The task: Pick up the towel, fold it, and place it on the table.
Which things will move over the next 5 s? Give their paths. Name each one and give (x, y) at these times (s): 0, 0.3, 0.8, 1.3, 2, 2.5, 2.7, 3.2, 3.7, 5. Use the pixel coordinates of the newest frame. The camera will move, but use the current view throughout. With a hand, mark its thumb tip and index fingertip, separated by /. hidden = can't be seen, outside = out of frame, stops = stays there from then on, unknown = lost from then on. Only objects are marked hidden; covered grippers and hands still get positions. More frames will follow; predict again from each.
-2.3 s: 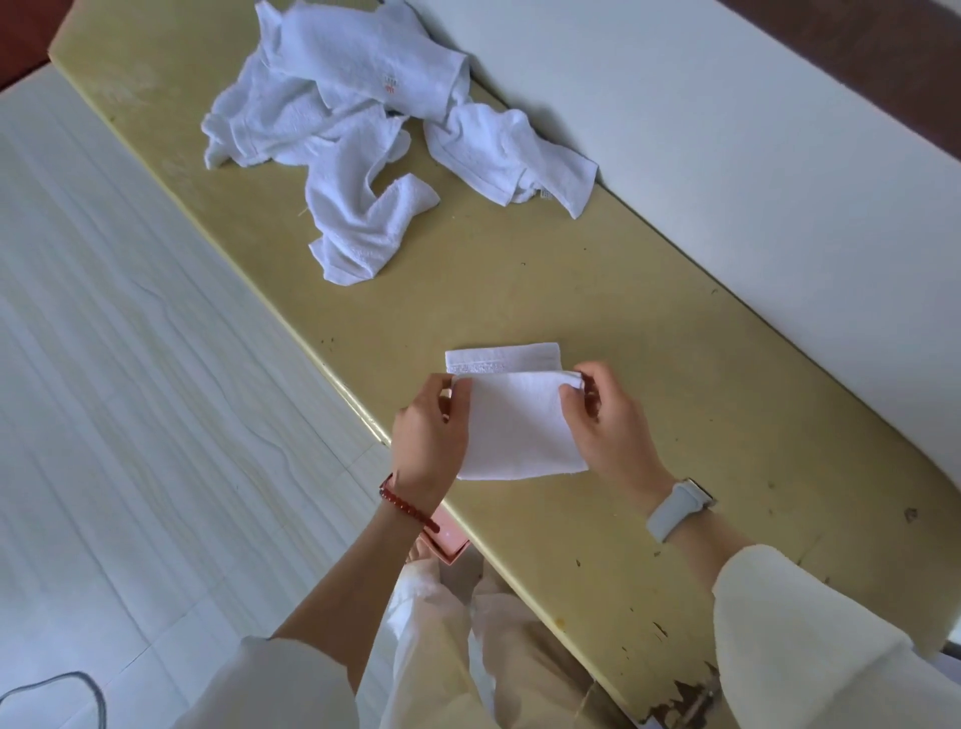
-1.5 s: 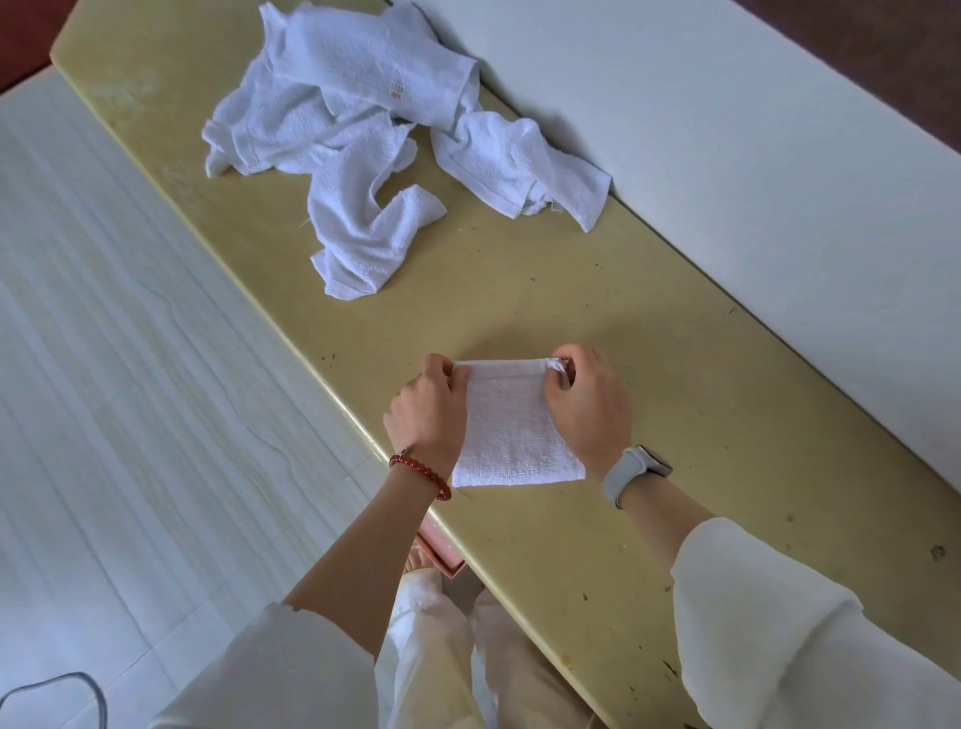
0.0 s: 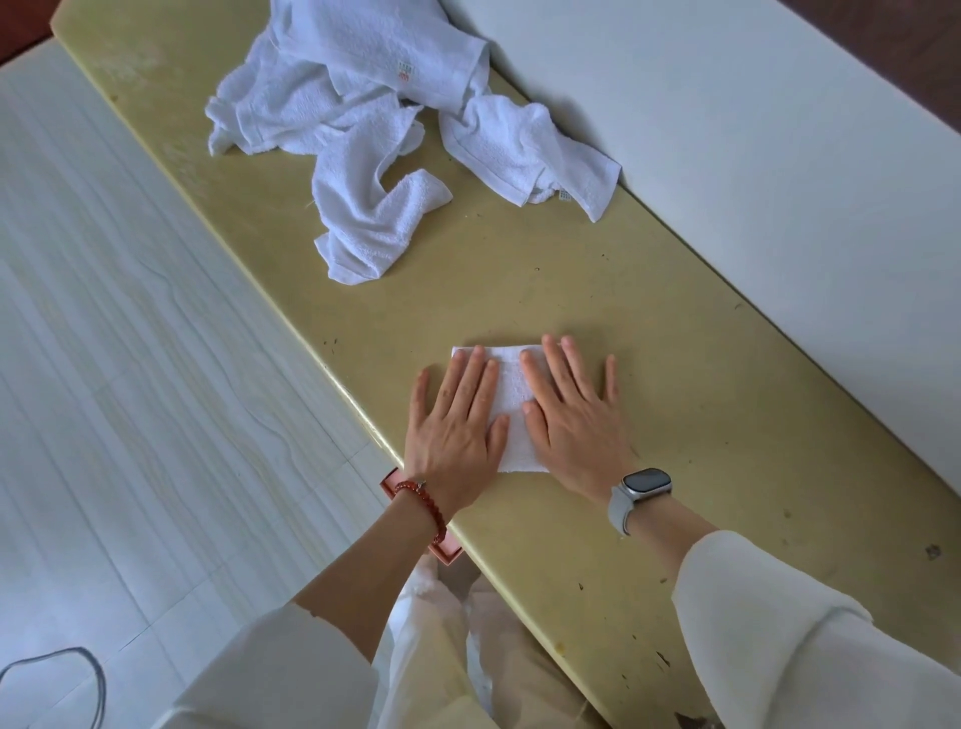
small white towel: (509, 409) (519, 407) (519, 405) (521, 416) (90, 460) outside outside outside outside outside
left hand: (500, 407)/(483, 364) (499, 411)/(484, 365) (498, 411)/(481, 367) (478, 386)/(477, 364) outside/(15, 486) outside outside outside outside outside
right hand: (531, 400)/(530, 357) (575, 379)/(591, 377) (557, 377)/(563, 388) (563, 375)/(554, 376) (64, 398)/(64, 400) outside outside outside outside outside

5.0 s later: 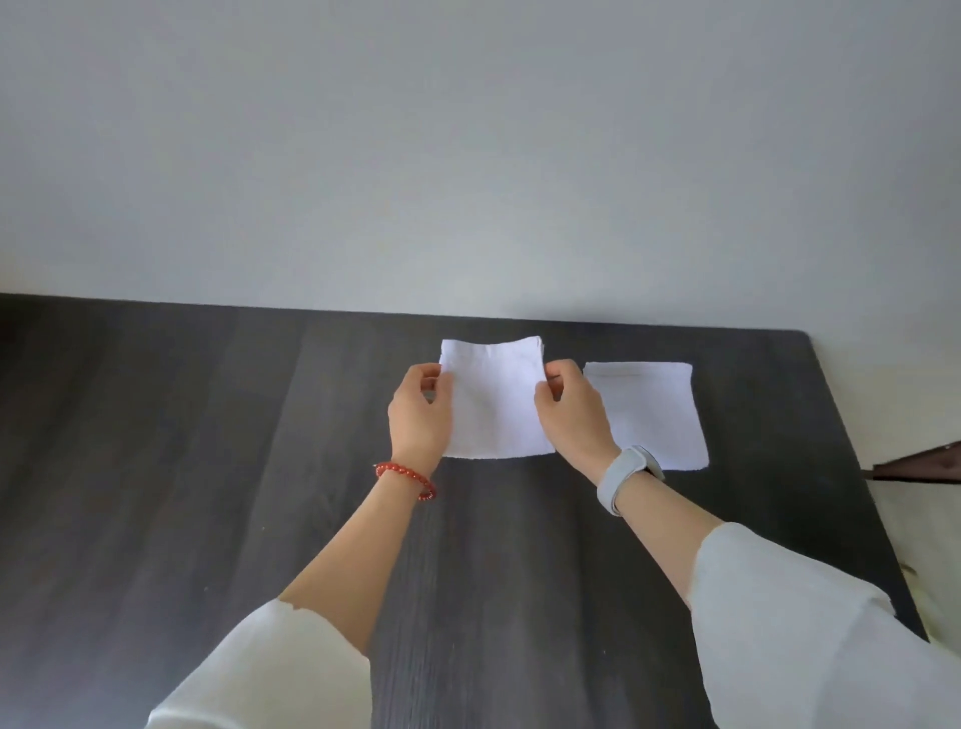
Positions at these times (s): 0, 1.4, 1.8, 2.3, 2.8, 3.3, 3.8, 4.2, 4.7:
left hand: (443, 372)/(444, 369) (462, 400)/(442, 367) (547, 454)/(529, 412) outside unknown
right hand: (543, 379)/(540, 374) (505, 405)/(521, 383) (659, 467)/(642, 438) unknown

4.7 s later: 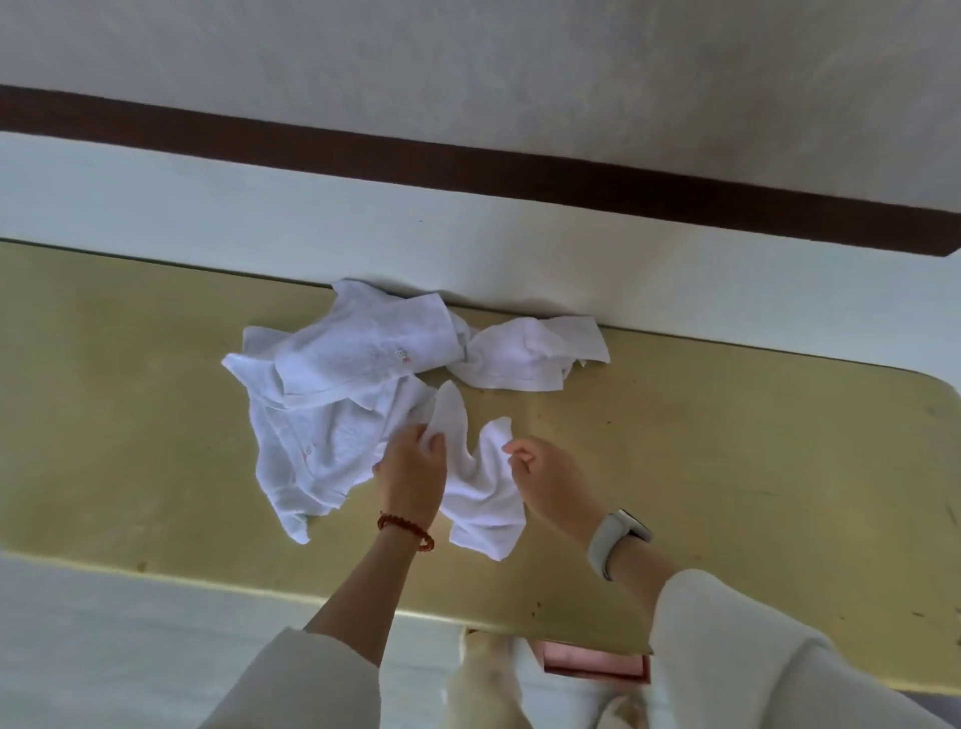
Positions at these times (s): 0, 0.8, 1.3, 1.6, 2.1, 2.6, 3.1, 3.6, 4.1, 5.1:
small white towel: (478, 484) (685, 531) (704, 515) (710, 471) (704, 563) (713, 570) (689, 558) stops
left hand: (434, 435)/(437, 442) (655, 508)/(619, 476) (637, 479)/(622, 490) (606, 493)/(600, 482) (683, 683)/(668, 666) (635, 583)/(647, 594) (593, 533)/(594, 559) (587, 535)/(574, 540) (649, 519)/(641, 514) (661, 534)/(649, 514)
right hand: (518, 458)/(502, 449) (657, 452)/(639, 450) (766, 409)/(762, 406) (855, 330)/(839, 330) (856, 570)/(837, 570) (785, 494)/(771, 494) (751, 477)/(739, 474) (751, 475)/(745, 476) (690, 506)/(679, 508) (718, 514)/(694, 504)

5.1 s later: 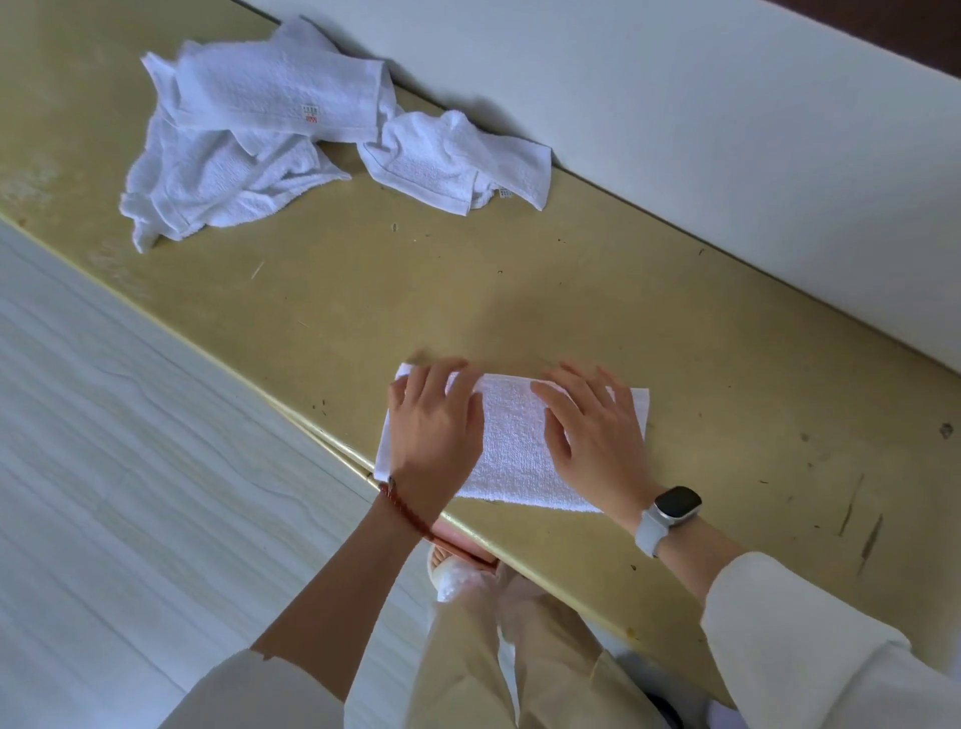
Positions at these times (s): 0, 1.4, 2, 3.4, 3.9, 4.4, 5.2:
small white towel: (510, 439) (473, 407) (484, 407) (487, 385) (488, 391) (494, 390) (477, 393)
left hand: (471, 392)/(478, 373) (440, 501)/(458, 487) (434, 428)/(437, 432) (433, 351)/(438, 326) (468, 394)/(451, 353) (469, 394)/(452, 356) (448, 388)/(414, 340)
right hand: (553, 404)/(536, 386) (539, 531)/(543, 507) (562, 435)/(572, 454) (537, 358)/(523, 334) (504, 398)/(496, 349) (536, 365)/(557, 363) (520, 348)/(500, 349)

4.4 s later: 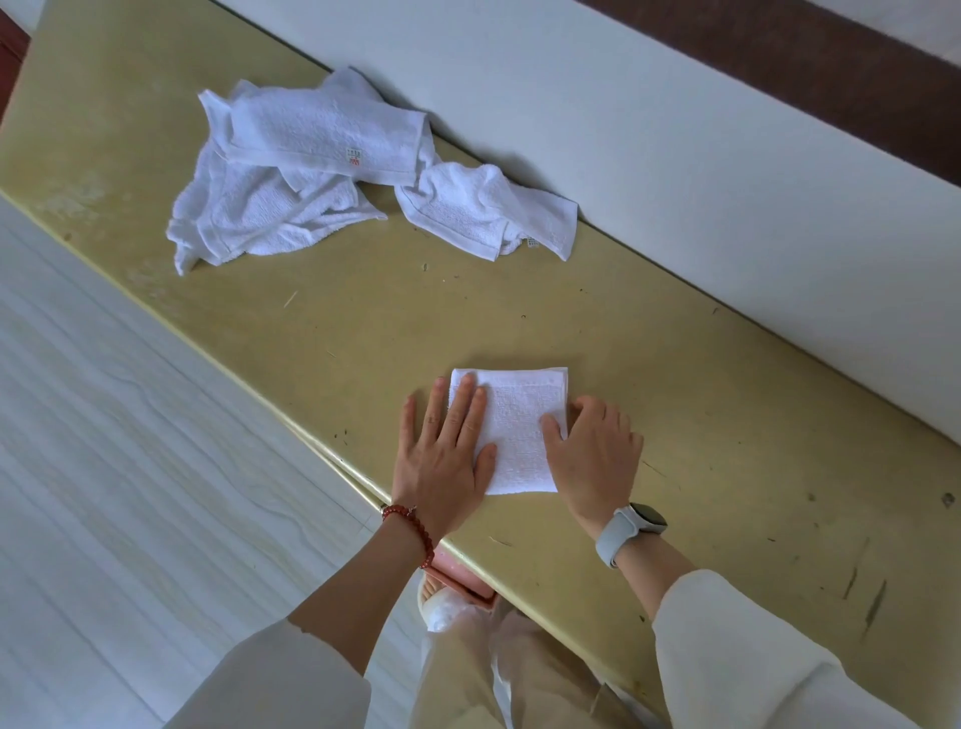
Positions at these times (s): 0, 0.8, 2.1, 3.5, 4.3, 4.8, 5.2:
small white towel: (512, 430) (497, 443) hidden hidden hidden outside outside
left hand: (489, 433)/(472, 394) (470, 428)/(439, 377) outside outside outside outside outside
right hand: (554, 409)/(574, 408) (546, 396)/(527, 396) outside outside outside outside outside

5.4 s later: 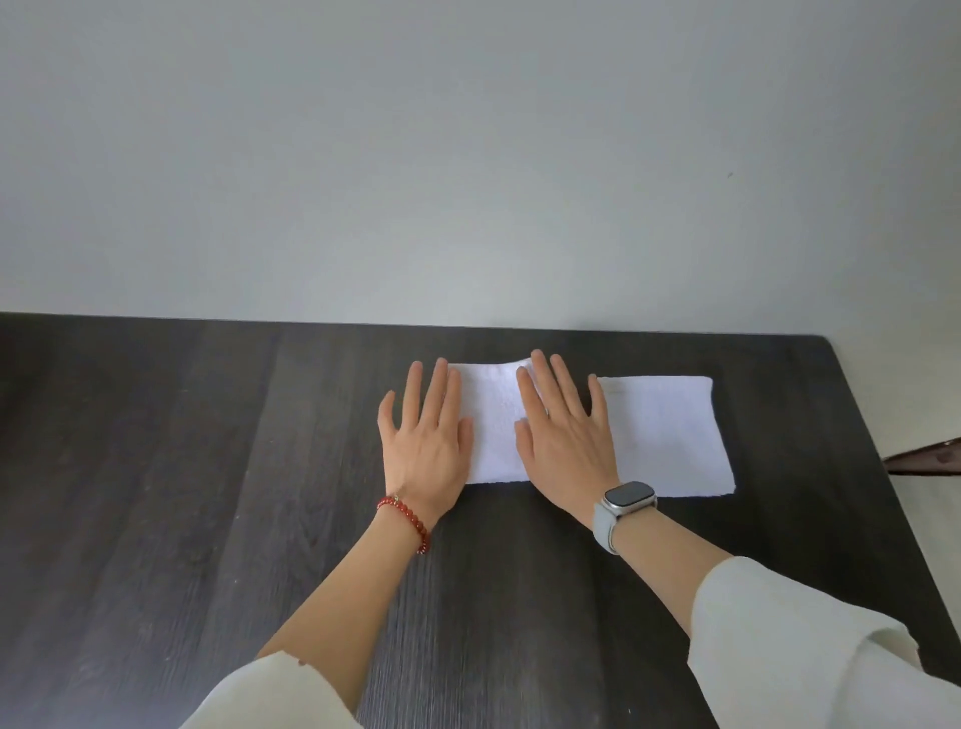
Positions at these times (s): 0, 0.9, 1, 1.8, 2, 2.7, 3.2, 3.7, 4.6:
small white towel: (494, 422) outside outside hidden hidden hidden hidden hidden hidden
left hand: (462, 416)/(449, 383) outside outside unknown
right hand: (522, 424)/(526, 372) outside unknown

